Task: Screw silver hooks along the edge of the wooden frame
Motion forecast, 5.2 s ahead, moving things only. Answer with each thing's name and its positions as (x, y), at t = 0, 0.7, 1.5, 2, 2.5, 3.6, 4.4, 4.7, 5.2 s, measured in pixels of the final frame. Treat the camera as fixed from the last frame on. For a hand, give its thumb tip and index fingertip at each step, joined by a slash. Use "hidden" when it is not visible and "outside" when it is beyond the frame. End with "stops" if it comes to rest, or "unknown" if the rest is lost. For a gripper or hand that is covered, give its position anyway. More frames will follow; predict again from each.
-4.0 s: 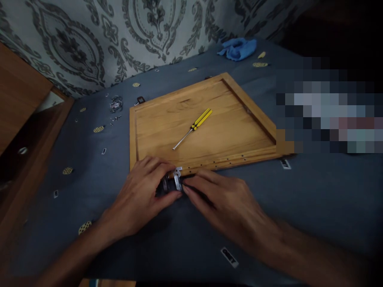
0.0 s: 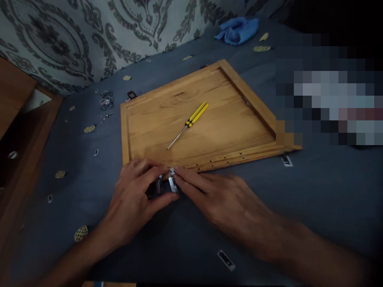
left hand: (177, 189)/(172, 171) (176, 190)/(172, 172) (176, 189)/(172, 173) (173, 197)/(162, 170) (174, 192)/(169, 174) (174, 191)/(169, 175) (173, 191)/(171, 173) (175, 191)/(172, 172) (176, 191)/(172, 172)
right hand: (196, 188)/(174, 179) (199, 175)/(181, 179) (194, 188)/(173, 182) (201, 187)/(177, 186) (197, 187)/(174, 184) (199, 190)/(175, 181) (201, 194)/(174, 182) (204, 176)/(175, 179) (211, 159)/(190, 158)

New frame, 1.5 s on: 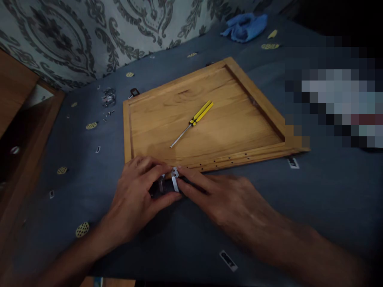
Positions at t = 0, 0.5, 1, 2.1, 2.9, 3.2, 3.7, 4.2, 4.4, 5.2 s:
left hand: (179, 189)/(174, 172) (175, 197)/(164, 169) (176, 191)/(171, 173) (177, 190)/(171, 174) (175, 190)/(174, 172) (177, 190)/(175, 171) stops
right hand: (197, 188)/(176, 181) (204, 187)/(179, 185) (200, 187)/(177, 183) (202, 190)/(177, 181) (204, 195)/(176, 181) (209, 176)/(179, 178) (216, 159)/(194, 157) (200, 169)/(182, 169) (193, 184)/(172, 181) (188, 184)/(177, 184)

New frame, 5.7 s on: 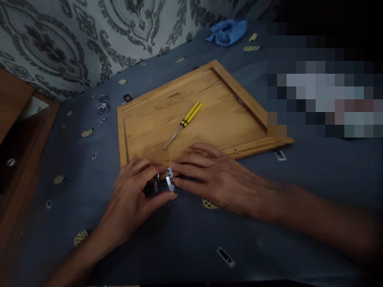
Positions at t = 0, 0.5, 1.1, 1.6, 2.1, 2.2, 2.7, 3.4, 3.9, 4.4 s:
silver four-hook rail: (159, 179) (159, 179) (158, 179) (158, 180) (159, 181) (159, 180) (150, 184) (156, 182) stops
left hand: (176, 191)/(169, 173) (179, 191)/(170, 172) (177, 192)/(169, 171) (176, 192)/(170, 173) (175, 191)/(168, 171) (176, 191)/(169, 173) (140, 162)/(145, 160) (177, 201)/(166, 170) (176, 191)/(170, 171) (176, 195)/(167, 170)

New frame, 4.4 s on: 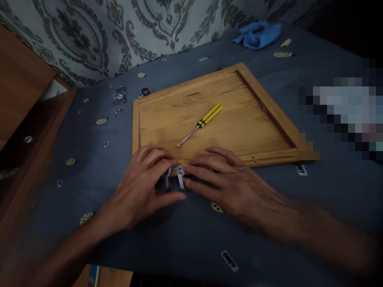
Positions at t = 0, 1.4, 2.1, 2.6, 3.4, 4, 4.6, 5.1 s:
silver four-hook rail: (169, 178) (159, 178) (160, 178) (160, 181) (162, 183) (162, 183) (163, 183) (169, 179)
left hand: (186, 193)/(179, 167) (118, 117)/(114, 112) (113, 120)/(115, 122) (171, 150)/(168, 153) (180, 166)/(175, 169) (180, 168)/(176, 168) (181, 170)/(174, 158) (183, 188)/(182, 152)
right hand: (195, 185)/(182, 183) (196, 184)/(179, 190) (192, 187)/(181, 186) (190, 187)/(182, 184) (192, 187)/(180, 183) (192, 186)/(182, 183) (191, 187)/(180, 183) (190, 191)/(180, 185)

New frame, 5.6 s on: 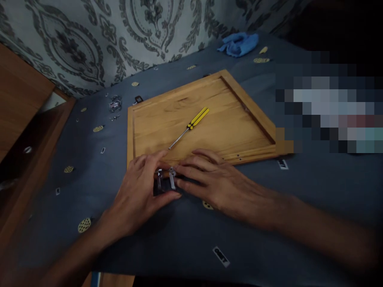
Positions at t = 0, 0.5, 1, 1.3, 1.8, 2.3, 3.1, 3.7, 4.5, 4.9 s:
yellow and black screwdriver: (190, 127) (190, 127) (190, 127) (190, 127) (190, 127) (190, 127) (216, 111) (158, 157) (154, 160) (147, 159)
left hand: (175, 189)/(170, 153) (175, 188)/(165, 152) (174, 189)/(164, 153) (175, 190)/(166, 155) (174, 188)/(167, 157) (172, 188)/(165, 167) (176, 189)/(165, 157) (179, 189)/(166, 155) (177, 187)/(166, 163) (177, 187)/(167, 162)
right hand: (181, 188)/(173, 184) (183, 186)/(175, 184) (185, 184)/(176, 185) (183, 184)/(178, 185) (203, 156)/(183, 155) (208, 126)/(200, 122) (206, 70)/(242, 85) (156, 132)/(174, 133) (143, 160)/(140, 146) (136, 155)/(126, 136)

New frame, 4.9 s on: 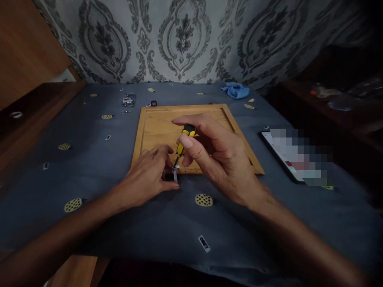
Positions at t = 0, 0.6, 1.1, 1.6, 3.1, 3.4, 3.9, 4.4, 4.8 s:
yellow and black screwdriver: (182, 145) (186, 142) (186, 144) (201, 139) (184, 143) (182, 141) (199, 134) (192, 138) (182, 145)
right hand: (178, 139)/(169, 125) (181, 139)/(176, 131) (177, 145)/(178, 134) (187, 136)/(211, 142) (168, 148)/(193, 145) (172, 148)/(182, 143) (188, 131)/(207, 137) (180, 138)/(200, 144) (170, 153)/(188, 141)

